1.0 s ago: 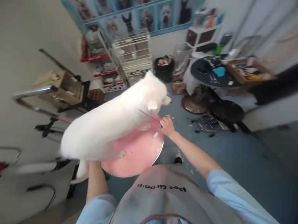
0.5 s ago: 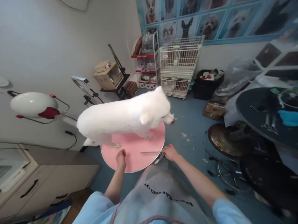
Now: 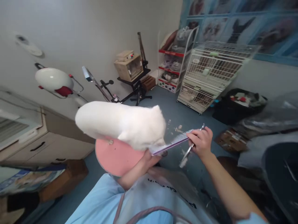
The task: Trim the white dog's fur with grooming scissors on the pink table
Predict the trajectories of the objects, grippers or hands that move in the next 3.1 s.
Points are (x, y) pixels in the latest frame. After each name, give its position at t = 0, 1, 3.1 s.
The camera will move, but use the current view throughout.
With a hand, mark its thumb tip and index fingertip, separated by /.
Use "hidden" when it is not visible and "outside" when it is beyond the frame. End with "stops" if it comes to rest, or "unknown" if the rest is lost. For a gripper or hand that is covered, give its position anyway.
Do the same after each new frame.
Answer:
silver grooming scissors: (190, 148) (152, 110) hidden
purple grooming comb: (172, 144) (137, 117) (148, 119)
fluffy white dog: (122, 123) (129, 120) (132, 130)
left hand: (158, 141)/(161, 144) (153, 147)/(144, 151) (160, 151)/(147, 150)
right hand: (188, 136)/(184, 135) (148, 106)/(147, 110) unknown

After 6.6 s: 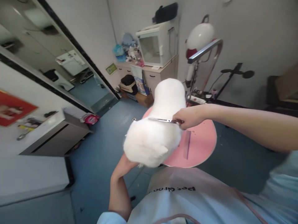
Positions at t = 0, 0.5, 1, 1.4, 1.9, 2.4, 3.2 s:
silver grooming scissors: (168, 121) (161, 127) (162, 125) (163, 130) (166, 137) (172, 145) (172, 152)
left hand: (140, 161)/(137, 147) (140, 160)/(136, 144) (140, 159)/(136, 144) (139, 159)/(136, 143) (138, 160)/(136, 145) (134, 158)/(137, 146) (134, 158)/(136, 150)
right hand: (182, 130)/(177, 127) (178, 133)/(174, 128) (179, 132)/(173, 129) (179, 137)/(174, 132) (179, 148)/(175, 142) (178, 158)/(175, 154) (168, 167)/(168, 160)

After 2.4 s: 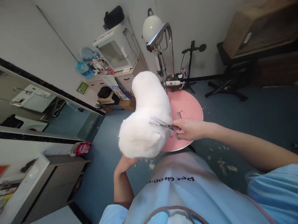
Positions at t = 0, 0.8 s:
silver grooming scissors: (168, 126) (172, 134)
right hand: (178, 135)/(175, 133) (174, 149)/(172, 142)

